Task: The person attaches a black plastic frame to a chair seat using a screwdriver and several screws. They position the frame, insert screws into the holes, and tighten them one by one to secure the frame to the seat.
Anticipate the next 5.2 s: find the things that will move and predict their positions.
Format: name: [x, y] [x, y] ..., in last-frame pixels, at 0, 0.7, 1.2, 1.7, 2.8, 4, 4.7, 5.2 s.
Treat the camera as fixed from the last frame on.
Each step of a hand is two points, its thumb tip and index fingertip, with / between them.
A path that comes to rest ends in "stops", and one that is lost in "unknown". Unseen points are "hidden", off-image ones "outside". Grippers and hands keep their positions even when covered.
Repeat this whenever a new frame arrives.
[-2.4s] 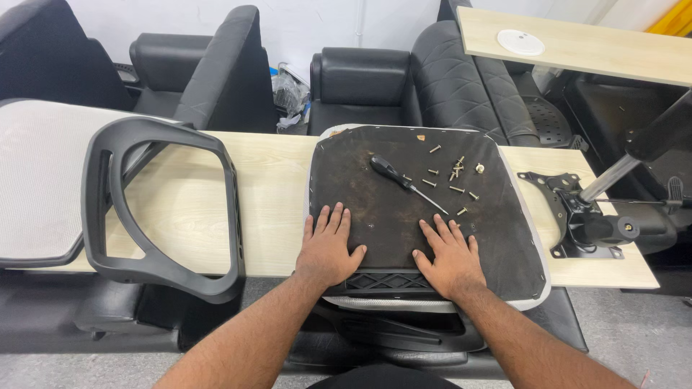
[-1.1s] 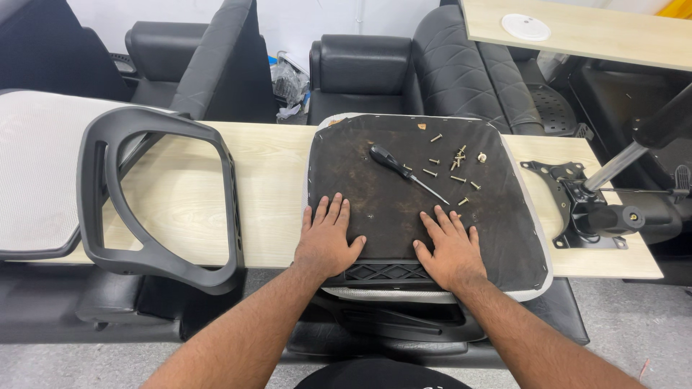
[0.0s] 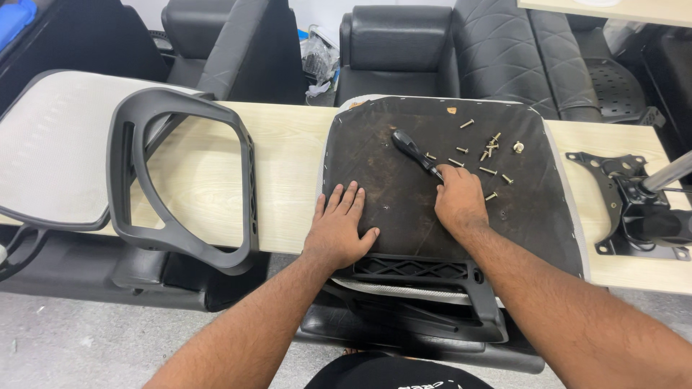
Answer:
black-handled screwdriver: [424, 163] [440, 211] [442, 217] [444, 213] [452, 217] [401, 270] stops
black plastic armrest frame: [413, 290] [413, 290] [413, 290] [413, 290] [413, 290] [391, 296] stops
silver screw: [430, 157] [430, 157] [430, 157] hidden [334, 265] [340, 269] [337, 259] [340, 267]
left hand: [373, 231]/[358, 192] [367, 215]/[356, 186] [404, 160]/[410, 135] [402, 167]/[401, 165] [342, 261]/[335, 257] [347, 267]/[342, 268] [342, 260]/[340, 255] [345, 267]/[343, 263]
right hand: [440, 189]/[440, 168] [453, 227]/[460, 217] [454, 231]/[459, 223] [457, 229]/[463, 225] [452, 230]/[459, 226] [400, 295]/[414, 252] stops

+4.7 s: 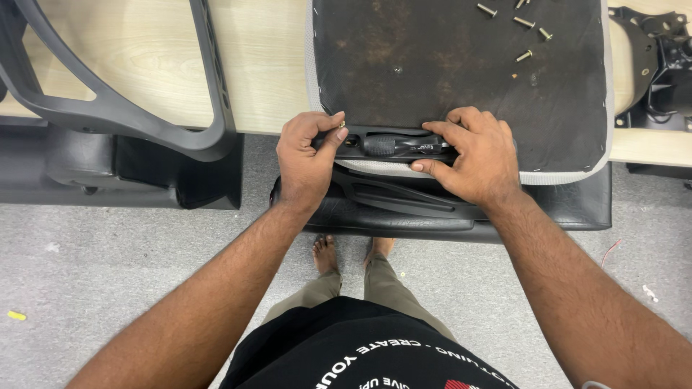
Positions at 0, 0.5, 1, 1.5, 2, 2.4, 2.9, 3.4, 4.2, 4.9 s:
black-handled screwdriver: [413, 146] [409, 149] [413, 151] [410, 149] [410, 150] [411, 148] [418, 139] [445, 76] [404, 90] [384, 92]
silver screw: [343, 124] [347, 133] [352, 140] [351, 138] [352, 142] [353, 142] [355, 141] [353, 139] [348, 140] hidden
left hand: [345, 130]/[342, 125] [349, 139]/[346, 133] [349, 142]/[348, 138] [351, 142]/[347, 142] [347, 146]/[350, 143] [349, 147]/[354, 144] [348, 147]/[349, 143] stops
right hand: [411, 171]/[429, 128] [409, 170]/[429, 128] [411, 172]/[429, 131] [410, 172]/[428, 129] [410, 172]/[428, 129] [411, 171]/[429, 130] [424, 155]/[426, 131] [428, 88]/[434, 68] [379, 103]/[393, 78] [364, 115]/[361, 95]

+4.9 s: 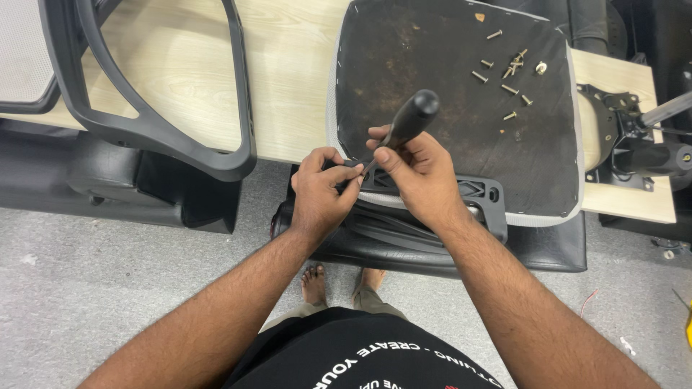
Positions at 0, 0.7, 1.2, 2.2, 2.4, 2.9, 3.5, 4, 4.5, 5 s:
black-handled screwdriver: [396, 136] [402, 129] [397, 140] [389, 129] [387, 127] [382, 119] [393, 137] [398, 132] [387, 137] [385, 146]
right hand: [379, 154]/[376, 137] [380, 143]/[384, 119] [362, 152]/[366, 142] [389, 135]/[377, 104] [374, 137]/[363, 120] [377, 130]/[356, 115] [359, 151]/[381, 136] [370, 146]/[397, 110] [389, 124]/[382, 84] [375, 155]/[378, 127]

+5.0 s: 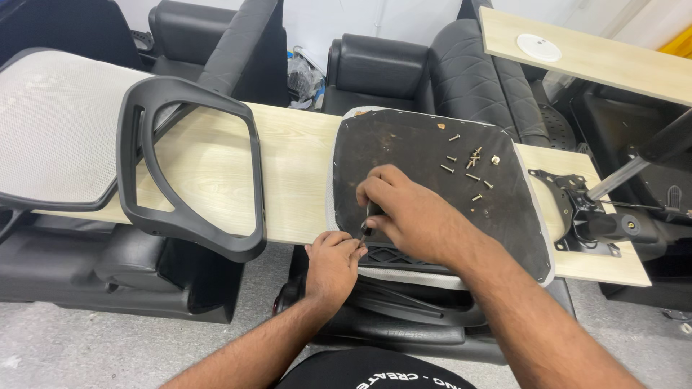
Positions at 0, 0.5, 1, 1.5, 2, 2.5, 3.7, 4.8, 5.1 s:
black plastic armrest frame: [400, 278] [406, 277] [406, 280] [401, 283] [410, 280] [414, 278] [407, 275] stops
left hand: [365, 251]/[361, 248] [361, 250]/[358, 247] [361, 251]/[357, 248] [362, 254]/[356, 253] [367, 252]/[361, 250] [368, 254]/[361, 250] [363, 254]/[360, 249] [330, 254]/[355, 272] [337, 246]/[356, 256]
right hand: [364, 226]/[364, 205] [377, 217]/[370, 191] [357, 213]/[364, 198] [359, 214]/[383, 207] [370, 209]/[392, 200] [375, 208]/[391, 197] [368, 228]/[373, 213] [392, 210]/[389, 198] [393, 210]/[388, 194]

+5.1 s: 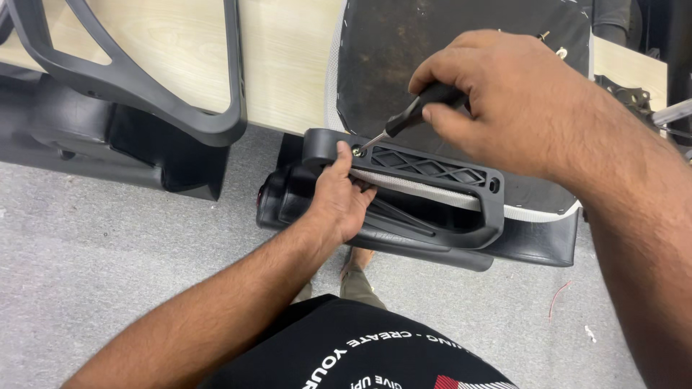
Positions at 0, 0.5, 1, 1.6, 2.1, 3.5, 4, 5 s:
black-handled screwdriver: [402, 121] [391, 125] [395, 117] [392, 126] [535, 122] [532, 144] [534, 146] [514, 168]
black plastic armrest frame: [411, 186] [410, 185] [410, 186] [403, 187] [401, 184] [389, 186] stops
silver screw: [523, 115] [523, 115] [523, 115] [523, 115] [523, 115] hidden [504, 119] [462, 175]
left hand: [339, 142]/[358, 157] [344, 145]/[363, 158] [345, 145]/[357, 161] [347, 142]/[354, 157] [351, 144]/[348, 155] [487, 118]/[491, 106] [503, 123]/[506, 112] [461, 177]/[458, 171]
right hand: [430, 107]/[428, 83] [393, 120]/[417, 102] [408, 124]/[399, 95] [404, 105]/[429, 107] [597, 130]/[574, 139] [538, 166]/[541, 162] [540, 168]/[543, 163] [521, 199]/[516, 190]

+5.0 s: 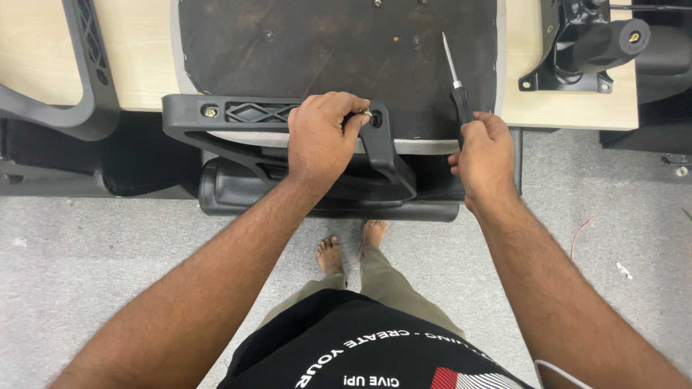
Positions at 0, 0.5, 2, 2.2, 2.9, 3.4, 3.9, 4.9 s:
black-handled screwdriver: [458, 95] [412, 133] [406, 135] [408, 134] [385, 138] [373, 139] [375, 127] [402, 60]
silver screw: [367, 112] [364, 105] hidden hidden hidden hidden hidden [360, 69]
chair seat with dark underside: [341, 38] [341, 38] [341, 38] [341, 38] [347, 56] [342, 50] [343, 45] [353, 36]
left hand: [367, 115]/[365, 109] [363, 109]/[358, 99] [297, 140]/[313, 146] [296, 140]/[312, 147] [299, 138]/[314, 143] [298, 140]/[312, 142] [301, 137]/[319, 139] [360, 74]/[358, 66]
right hand: [469, 131]/[472, 122] [399, 168]/[410, 164] [380, 177]/[407, 164] [381, 174]/[410, 164] [379, 168]/[411, 154] [380, 165]/[399, 146] [382, 162]/[397, 140] [416, 98]/[436, 79]

